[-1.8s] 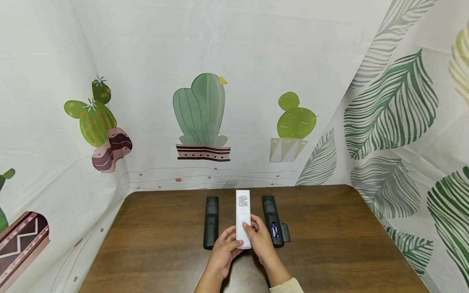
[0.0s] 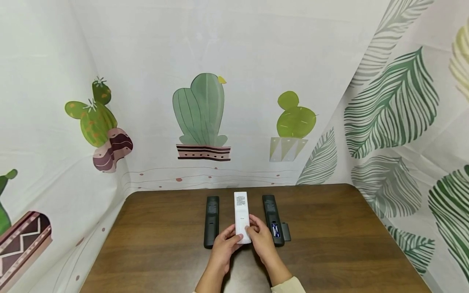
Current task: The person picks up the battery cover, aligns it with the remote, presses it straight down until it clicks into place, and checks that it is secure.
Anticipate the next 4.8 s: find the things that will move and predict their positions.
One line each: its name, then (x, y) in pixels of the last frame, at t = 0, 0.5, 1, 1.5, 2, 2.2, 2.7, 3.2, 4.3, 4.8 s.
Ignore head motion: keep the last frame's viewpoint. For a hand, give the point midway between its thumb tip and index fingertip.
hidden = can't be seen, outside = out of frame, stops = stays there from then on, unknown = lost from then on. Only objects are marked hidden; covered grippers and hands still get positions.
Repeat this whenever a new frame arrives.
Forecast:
left hand: (241, 231) (240, 229) (241, 231) (240, 233) (240, 235) (240, 235) (239, 234) (239, 234) (245, 234) (251, 236)
right hand: (249, 222) (249, 223) (249, 225) (249, 225) (249, 226) (248, 227) (248, 229) (248, 228) (255, 224) (262, 223)

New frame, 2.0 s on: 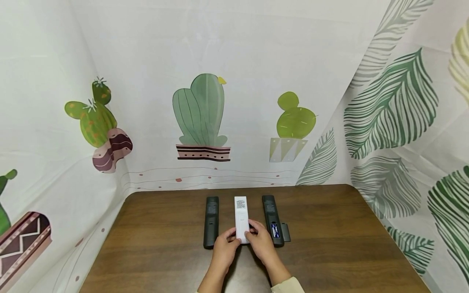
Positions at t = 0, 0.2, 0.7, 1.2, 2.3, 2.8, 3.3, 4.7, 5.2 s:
left hand: (240, 236) (240, 235) (238, 235) (238, 235) (244, 234) (250, 236) (259, 240) (270, 242) (271, 242)
right hand: (249, 227) (248, 228) (248, 229) (248, 229) (255, 225) (262, 223) (269, 222) (286, 226) (286, 226)

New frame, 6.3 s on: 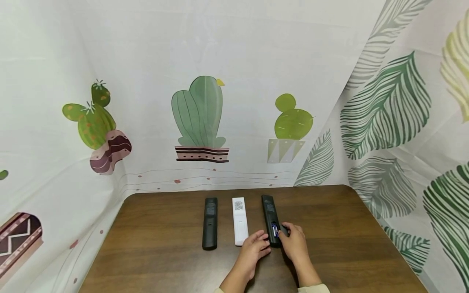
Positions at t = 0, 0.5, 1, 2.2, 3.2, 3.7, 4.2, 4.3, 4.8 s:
black remote control: (272, 221) (272, 220) (272, 221) (270, 220) (262, 211) (257, 211) (252, 212) (251, 211) (248, 209)
black battery cover: (284, 230) (284, 230) (284, 231) (281, 233) (275, 230) (269, 229) (265, 224) (265, 224) (264, 218)
left hand: (267, 238) (270, 238) (271, 238) (271, 234) (264, 229) (257, 229) (253, 229) (253, 229) (248, 228)
right hand: (284, 228) (283, 229) (282, 230) (280, 231) (272, 226) (266, 225) (266, 222) (267, 222) (267, 217)

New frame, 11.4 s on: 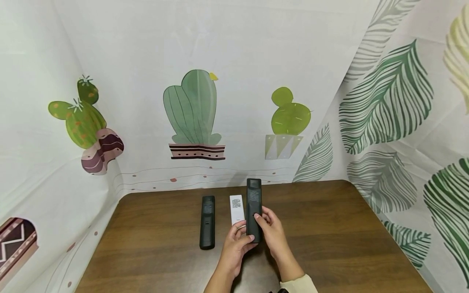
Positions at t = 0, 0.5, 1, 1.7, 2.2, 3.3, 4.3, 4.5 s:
black remote control: (254, 211) (255, 210) (257, 210) (260, 211) (264, 212) (265, 215) stops
black battery cover: (254, 224) (255, 224) (257, 223) (261, 225) (265, 225) (267, 227) stops
left hand: (253, 230) (253, 229) (254, 229) (258, 231) (261, 235) (263, 238) (267, 242) (267, 243)
right hand: (258, 211) (261, 211) (263, 210) (266, 211) (269, 213) (272, 216) stops

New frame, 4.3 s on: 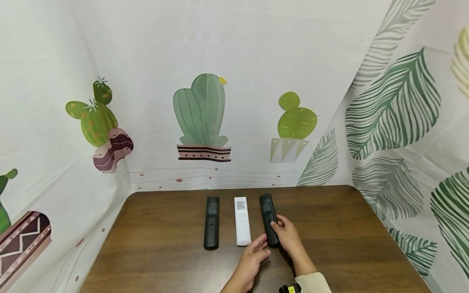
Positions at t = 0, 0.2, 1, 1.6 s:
left hand: (271, 244) (271, 245) (271, 246) (255, 236)

